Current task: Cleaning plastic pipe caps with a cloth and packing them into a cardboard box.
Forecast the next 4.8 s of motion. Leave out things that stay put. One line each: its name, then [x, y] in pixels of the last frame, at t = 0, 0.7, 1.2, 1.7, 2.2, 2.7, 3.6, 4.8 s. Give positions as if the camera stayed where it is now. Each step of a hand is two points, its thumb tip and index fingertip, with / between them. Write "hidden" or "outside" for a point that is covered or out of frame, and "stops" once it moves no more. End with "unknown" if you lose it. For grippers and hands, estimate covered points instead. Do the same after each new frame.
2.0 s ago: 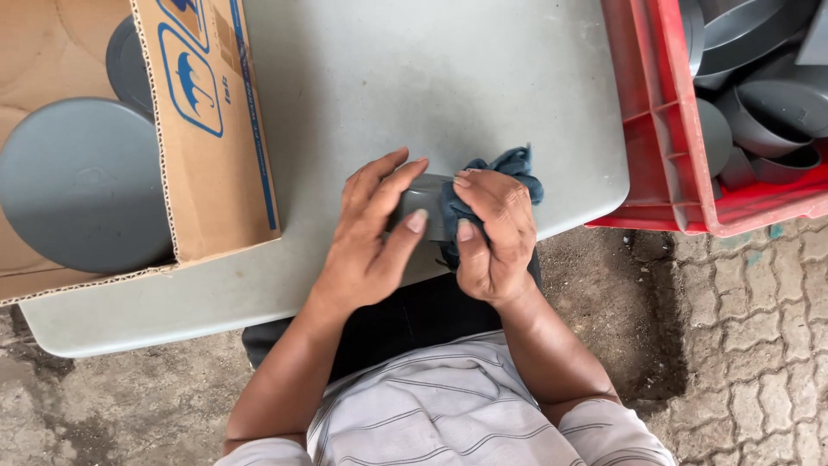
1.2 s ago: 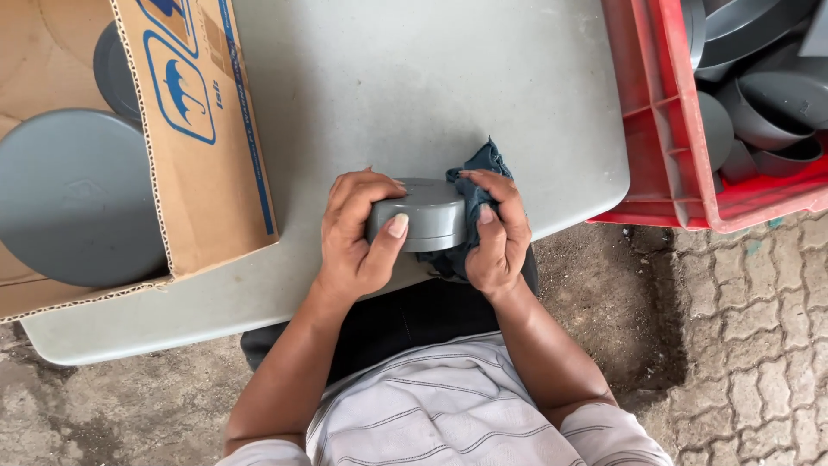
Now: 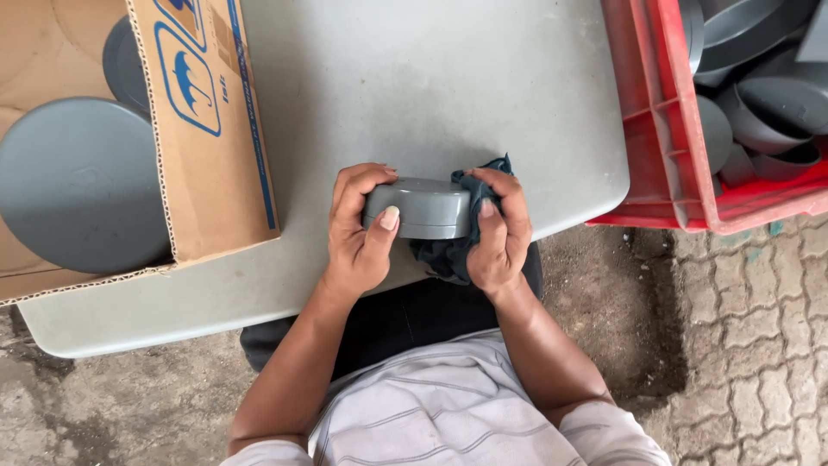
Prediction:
small gray plastic pipe cap: [419, 208] [413, 209] [412, 210] [404, 216] [416, 212] [415, 214] [402, 212] [413, 205]
dark blue cloth: [475, 214] [469, 211] [468, 208] [468, 210] [482, 198] [489, 199] [465, 202] [472, 202]
left hand: [391, 209]/[392, 177] [400, 206]/[390, 171] [396, 215]/[385, 174] [390, 221]/[378, 170] [411, 230]/[405, 179] [434, 230]/[418, 192] [389, 224]/[377, 187] [380, 215]/[383, 176]
right hand: [493, 202]/[475, 173] [482, 204]/[481, 182] [487, 202]/[476, 185] [471, 228]/[466, 208] [457, 224]/[457, 202] [444, 229]/[446, 208] [472, 198]/[456, 177] [490, 188]/[468, 161]

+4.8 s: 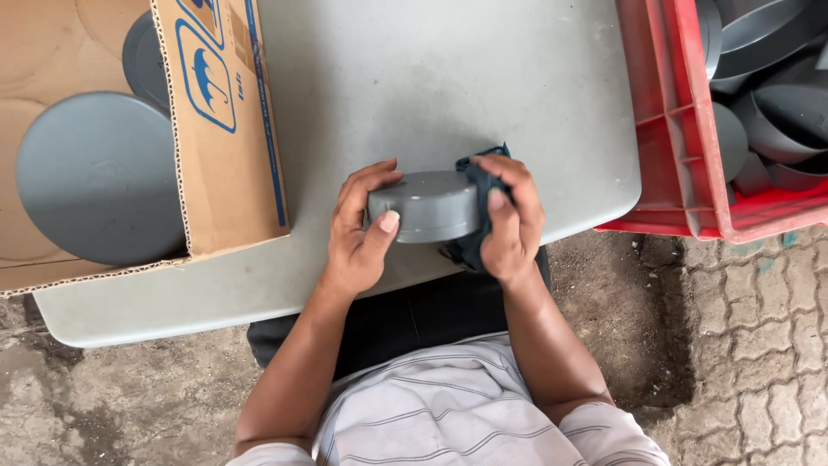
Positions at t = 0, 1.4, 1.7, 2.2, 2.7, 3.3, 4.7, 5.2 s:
small gray plastic pipe cap: [424, 206] [427, 204] [432, 205] [431, 202] [430, 204] [420, 187] [407, 202] [414, 194]
dark blue cloth: [484, 205] [480, 207] [506, 202] [495, 202] [483, 206] [475, 195] [456, 173] [474, 164]
left hand: [391, 215]/[395, 176] [401, 208]/[401, 179] [426, 224]/[436, 182] [444, 219]/[442, 177] [420, 226]/[418, 168] [377, 158]/[384, 126] [405, 141]/[411, 111] [405, 138]/[412, 123]
right hand: [502, 190]/[481, 164] [498, 192]/[480, 169] [454, 233]/[443, 206] [451, 217]/[466, 212] [499, 204]/[483, 175] [462, 192]/[478, 161] [427, 174]/[419, 161] [429, 162]/[451, 147]

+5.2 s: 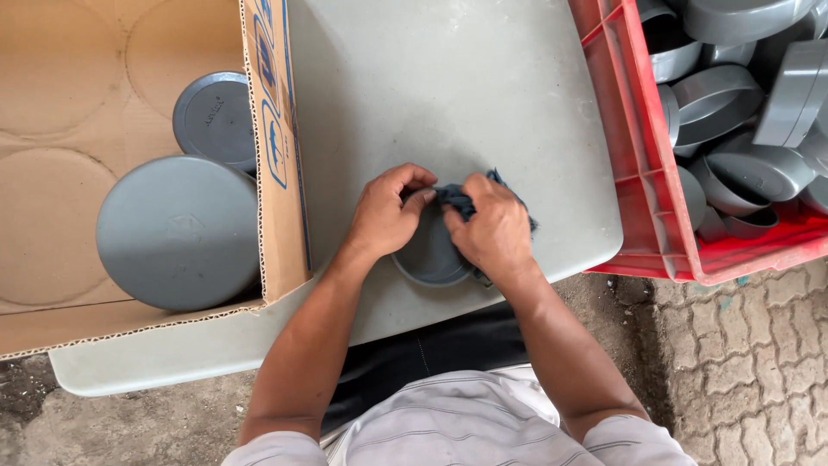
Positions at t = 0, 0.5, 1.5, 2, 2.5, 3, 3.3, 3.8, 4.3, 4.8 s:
small gray plastic pipe cap: [435, 241] [437, 256] [441, 247] [435, 232] [437, 251] [438, 261] [439, 235] [436, 254] [440, 261] [438, 262]
dark blue cloth: [486, 215] [499, 211] [499, 236] [499, 234] [496, 216] [493, 220] [499, 232] [497, 219] stops
left hand: [430, 192]/[436, 180] [426, 204]/[421, 207] [434, 199]/[449, 189] [423, 189]/[433, 163] [425, 208]/[444, 181] [426, 221]/[447, 183] [418, 197]/[433, 165] [425, 211]/[445, 177] [423, 221]/[447, 184] [428, 220]/[450, 192]
right hand: [446, 212]/[466, 199] [437, 224]/[451, 200] [460, 223]/[485, 204] [459, 212]/[480, 196] [443, 218]/[459, 191] [437, 232]/[444, 200] [462, 211]/[484, 195] [443, 224]/[456, 196] [440, 230]/[446, 201] [437, 235]/[447, 201]

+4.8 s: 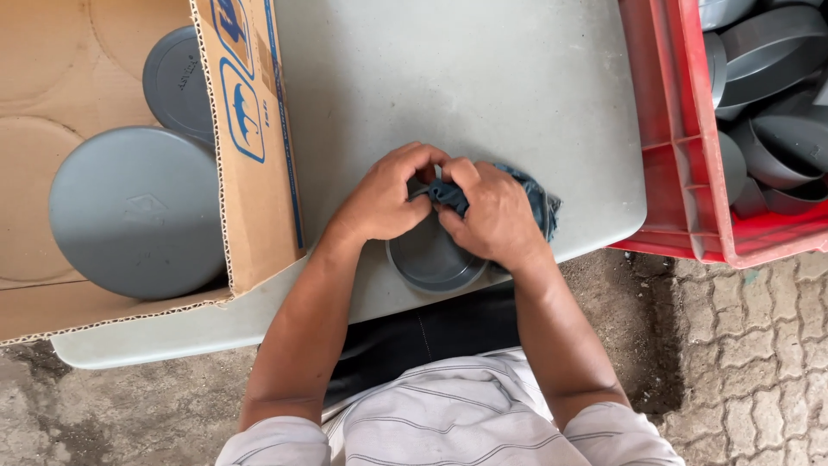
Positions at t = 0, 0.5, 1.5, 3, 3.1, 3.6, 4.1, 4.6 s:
small gray plastic pipe cap: [437, 242] [437, 226] [430, 216] [434, 236] [431, 233] [431, 239] [428, 234] [432, 216]
dark blue cloth: [501, 198] [498, 212] [500, 209] [500, 203] [493, 202] [497, 210] [490, 225] [493, 222]
left hand: [426, 197]/[450, 165] [421, 184]/[438, 159] [407, 172]/[428, 137] [427, 189]/[448, 154] [417, 185]/[444, 149] [425, 193]/[446, 165] [420, 185]/[435, 157] [424, 169]/[436, 147]
right hand: [437, 212]/[448, 175] [451, 193]/[470, 166] [447, 187]/[473, 165] [439, 205]/[446, 168] [435, 202]/[443, 167] [434, 209]/[446, 173] [445, 204]/[465, 177] [461, 195]/[489, 177]

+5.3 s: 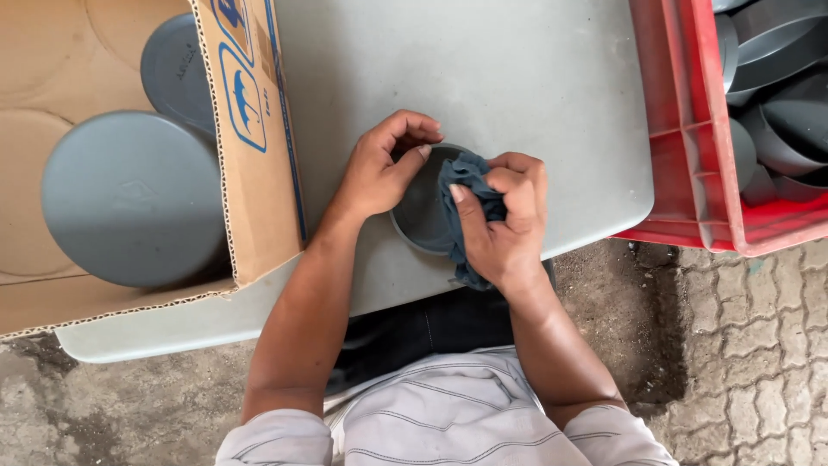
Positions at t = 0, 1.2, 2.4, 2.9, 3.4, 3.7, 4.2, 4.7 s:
small gray plastic pipe cap: [437, 201] [445, 201] [445, 195] [452, 191] [447, 205] [453, 199] [447, 210] [451, 206]
dark blue cloth: [472, 207] [493, 199] [477, 195] [476, 192] [479, 199] [485, 207] [477, 213] [453, 203]
left hand: [427, 146]/[441, 129] [433, 151]/[443, 132] [434, 148]/[448, 129] [431, 146]/[443, 133] [441, 149]/[454, 130] [437, 146]/[452, 138] [439, 158]/[445, 135] [443, 156]/[445, 136]
right hand: [458, 185]/[486, 184] [423, 221]/[418, 200] [396, 238]/[416, 193] [411, 226]/[475, 170] [400, 260]/[410, 220] [396, 244]/[465, 184] [408, 234]/[433, 184] [428, 232]/[450, 189]

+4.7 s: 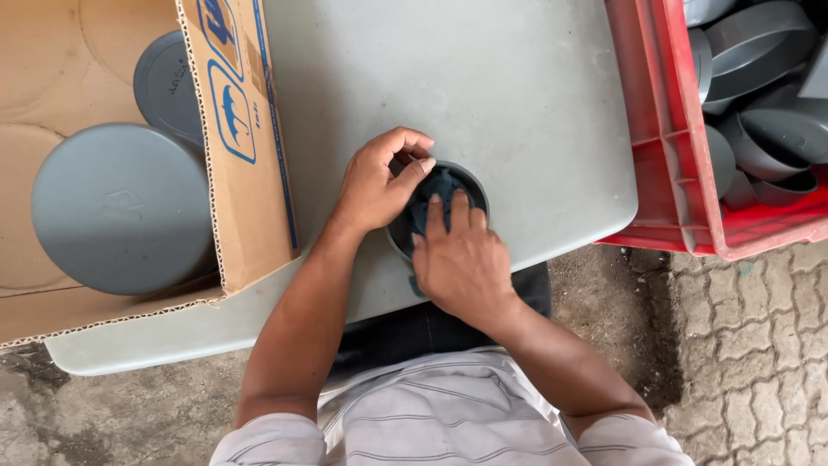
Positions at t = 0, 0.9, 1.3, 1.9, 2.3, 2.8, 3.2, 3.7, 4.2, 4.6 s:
dark blue cloth: [440, 210] [439, 200] [470, 219] [454, 209] [458, 219] [469, 214] [466, 220] [461, 226] [464, 220] [471, 231]
left hand: [428, 164]/[430, 144] [415, 154]/[433, 134] [429, 157]/[434, 135] [414, 156]/[431, 149] [418, 161]/[439, 136] [424, 164]/[431, 143] [420, 161]/[437, 146] [423, 170]/[430, 147] [422, 160]/[431, 151] [432, 175]/[445, 152]
right hand: [416, 238]/[436, 196] [424, 215]/[440, 179] [408, 224]/[407, 208] [379, 250]/[441, 184] [379, 265]/[399, 202] [385, 249]/[426, 180] [363, 269]/[413, 191] [373, 284]/[394, 208] [363, 248]/[444, 190] [382, 288]/[397, 229]

